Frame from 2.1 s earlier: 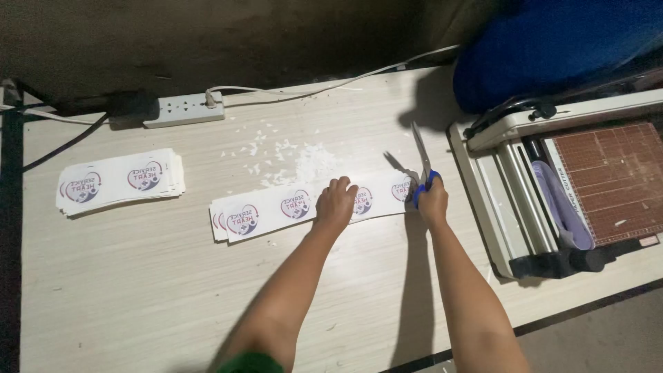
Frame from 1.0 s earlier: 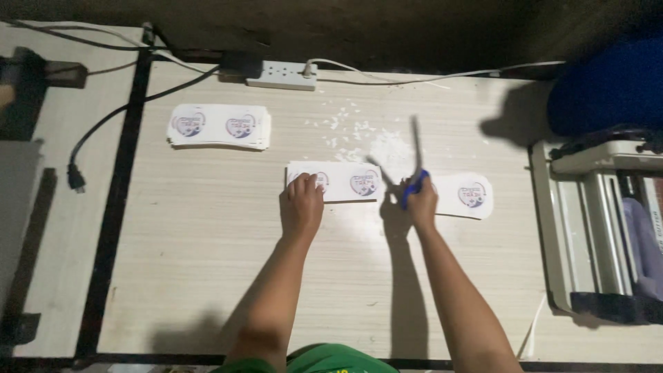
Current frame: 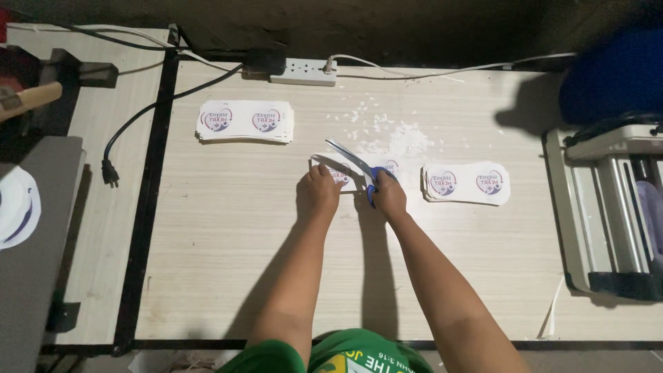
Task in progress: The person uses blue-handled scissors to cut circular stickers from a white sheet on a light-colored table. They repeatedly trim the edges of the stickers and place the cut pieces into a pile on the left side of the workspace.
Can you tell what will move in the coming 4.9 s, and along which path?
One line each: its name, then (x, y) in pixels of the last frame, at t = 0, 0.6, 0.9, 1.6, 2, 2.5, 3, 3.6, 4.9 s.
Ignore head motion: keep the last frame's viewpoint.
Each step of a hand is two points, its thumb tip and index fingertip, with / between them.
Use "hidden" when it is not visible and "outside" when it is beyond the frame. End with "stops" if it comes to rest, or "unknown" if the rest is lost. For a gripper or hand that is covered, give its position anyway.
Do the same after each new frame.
blue-handled scissors: (366, 170) (367, 172) (365, 174) (374, 167) (449, 144) (390, 166) (411, 181) (401, 204) (436, 187)
white two-logo sticker sheet: (354, 174) (356, 173) (355, 169) (364, 164) (443, 131) (370, 152) (356, 156) (347, 144) (381, 175)
left hand: (343, 182)/(321, 166) (336, 189)/(330, 173) (341, 176)/(331, 169) (351, 184)/(346, 174) (344, 186)/(356, 167) (383, 196)/(364, 165) (353, 171)/(360, 169) (347, 161)/(355, 160) (371, 185)/(373, 160)
right hand: (377, 188)/(378, 180) (376, 188)/(378, 179) (378, 186)/(379, 180) (386, 183)/(387, 176) (434, 156)/(434, 151) (382, 184)/(386, 177) (391, 198)/(392, 193) (406, 228)/(384, 221) (440, 209)/(425, 210)

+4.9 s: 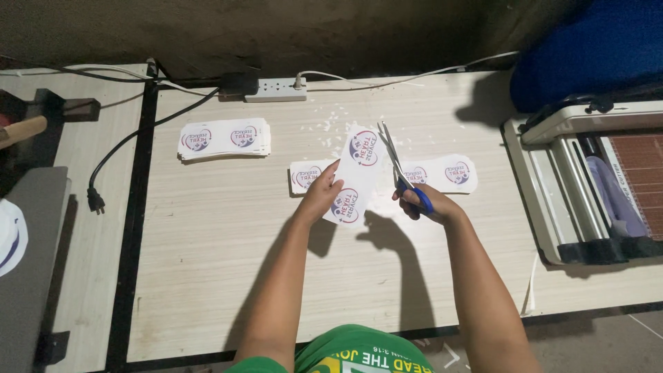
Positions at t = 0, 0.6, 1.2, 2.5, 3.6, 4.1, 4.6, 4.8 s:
blue-handled scissors: (400, 174) (407, 160) (389, 164) (393, 184) (402, 163) (445, 151) (475, 150) (471, 154)
white two-logo sticker sheet: (353, 175) (358, 201) (329, 165) (332, 162) (351, 179) (395, 182) (432, 169) (433, 168)
left hand: (343, 181)/(342, 160) (347, 197)/(351, 177) (339, 175)/(348, 174) (330, 173)/(325, 163) (339, 181)/(338, 167) (373, 187)/(375, 175) (408, 164)/(412, 160) (407, 167)/(412, 158)
right hand: (405, 191)/(395, 198) (392, 179)/(397, 184) (374, 177)/(375, 184) (395, 203)/(392, 209) (399, 175)/(394, 185) (429, 167)/(431, 165) (469, 167)/(475, 163) (468, 170)/(475, 164)

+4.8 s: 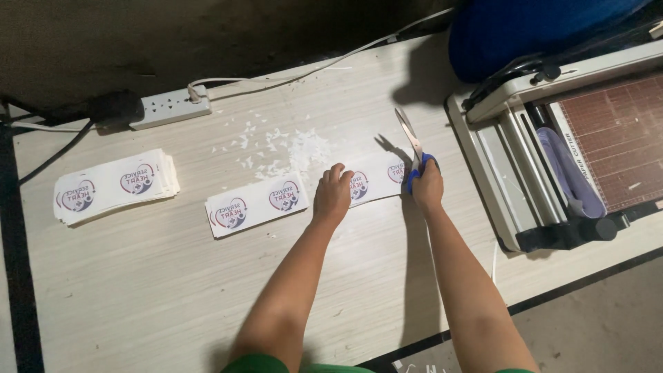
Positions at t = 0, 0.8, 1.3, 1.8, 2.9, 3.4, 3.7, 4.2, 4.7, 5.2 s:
blue-handled scissors: (417, 153) (286, 201) (286, 212) (292, 212) (260, 221) (305, 237) (302, 239) (312, 238) (321, 215) (320, 209)
white two-logo sticker sheet: (258, 204) (258, 204) (258, 204) (266, 207) (255, 199) (248, 191) (247, 192) (241, 189) (283, 208) (280, 208)
left hand: (346, 185)/(351, 174) (244, 228)/(227, 213) (240, 242)/(238, 231) (232, 244)/(234, 240) (269, 210)/(278, 205) (248, 212)/(253, 206) (248, 213)/(255, 206) (238, 215)/(235, 205) (265, 234)/(266, 215) (261, 236)/(261, 218)
right hand: (417, 172)/(423, 164) (306, 212)/(302, 201) (306, 224)/(301, 214) (313, 221)/(310, 218) (267, 240)/(265, 227) (302, 269)/(306, 251) (301, 276)/(306, 257) (304, 264)/(316, 259) (321, 245)/(326, 233) (322, 242)/(326, 229)

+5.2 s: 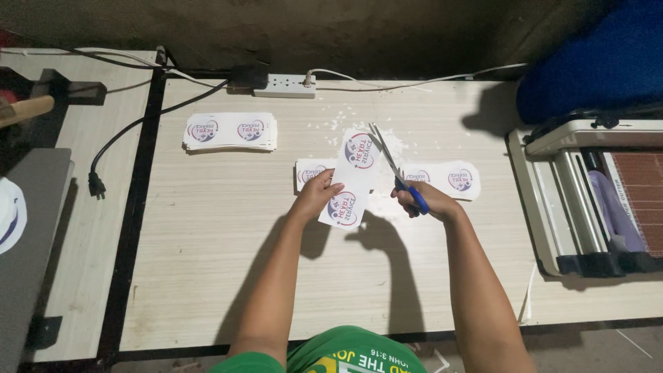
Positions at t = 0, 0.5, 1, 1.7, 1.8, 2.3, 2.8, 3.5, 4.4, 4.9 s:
blue-handled scissors: (398, 173) (404, 147) (410, 132) (381, 165) (380, 165) (385, 161) (388, 151) (406, 133) (472, 143) (357, 152)
white two-logo sticker sheet: (351, 178) (355, 190) (338, 154) (316, 150) (316, 150) (332, 148) (343, 160) (368, 175) (429, 158) (436, 164)
left hand: (342, 186)/(343, 174) (344, 188)/(340, 173) (354, 179)/(355, 166) (323, 161)/(328, 158) (323, 162)/(327, 158) (325, 160)/(322, 156) (326, 163)/(330, 159) (355, 173)/(357, 168) (398, 157)/(403, 150) (332, 173)/(328, 155)
right hand: (397, 194)/(393, 196) (386, 170)/(390, 167) (382, 149)/(390, 149) (379, 185)/(377, 187) (379, 184)/(378, 187) (384, 177)/(382, 184) (385, 167)/(391, 174) (389, 154)/(390, 148) (463, 162)/(472, 154) (366, 168)/(367, 155)

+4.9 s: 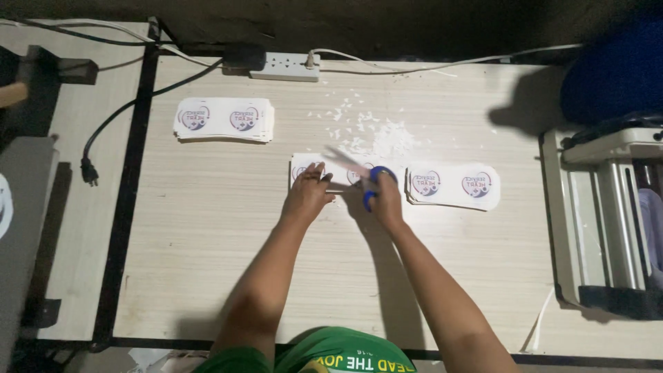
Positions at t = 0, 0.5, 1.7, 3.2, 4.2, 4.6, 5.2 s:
blue-handled scissors: (364, 173) (347, 180) (384, 173) (377, 201) (408, 169) (428, 138) (410, 167)
white two-logo sticker sheet: (337, 173) (341, 174) (322, 157) (319, 142) (354, 156) (368, 172) (337, 145)
left hand: (333, 197)/(330, 175) (329, 191)/(329, 187) (335, 179)/(343, 175) (332, 173)/(337, 165) (342, 198)/(347, 185) (341, 195)/(351, 188) (333, 168)/(340, 163)
right hand: (372, 191)/(374, 178) (361, 198)/(363, 189) (363, 190)/(367, 183) (374, 223)/(374, 222) (406, 195)/(409, 191) (405, 162)/(416, 164) (400, 189)/(392, 183)

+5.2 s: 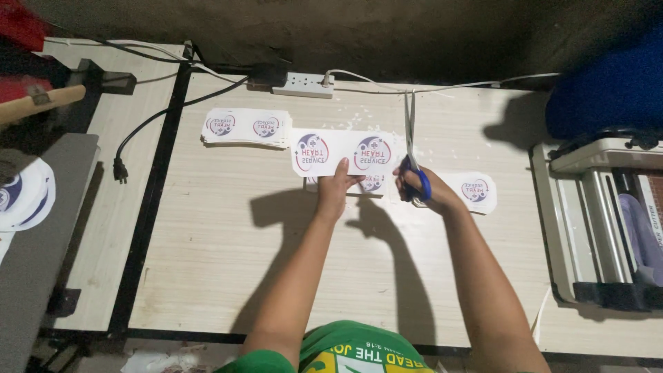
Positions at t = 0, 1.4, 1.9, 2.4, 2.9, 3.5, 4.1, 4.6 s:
blue-handled scissors: (411, 157) (424, 157) (422, 154) (426, 145) (477, 142) (484, 157) (416, 148) (365, 161)
white two-logo sticker sheet: (343, 153) (364, 165) (366, 167) (373, 187) (422, 173) (442, 173) (449, 169) (449, 169)
left hand: (344, 160)/(350, 158) (359, 170)/(354, 158) (361, 171)/(357, 157) (364, 180)/(362, 167) (394, 169)/(393, 152) (412, 166)/(417, 159) (366, 171)/(361, 153) (345, 181)/(345, 166)
right hand: (404, 174)/(395, 174) (429, 182)/(421, 181) (426, 179)/(422, 177) (417, 165)/(417, 162) (460, 158)/(463, 156) (484, 173)/(488, 165) (416, 156)/(419, 150) (376, 178)/(375, 158)

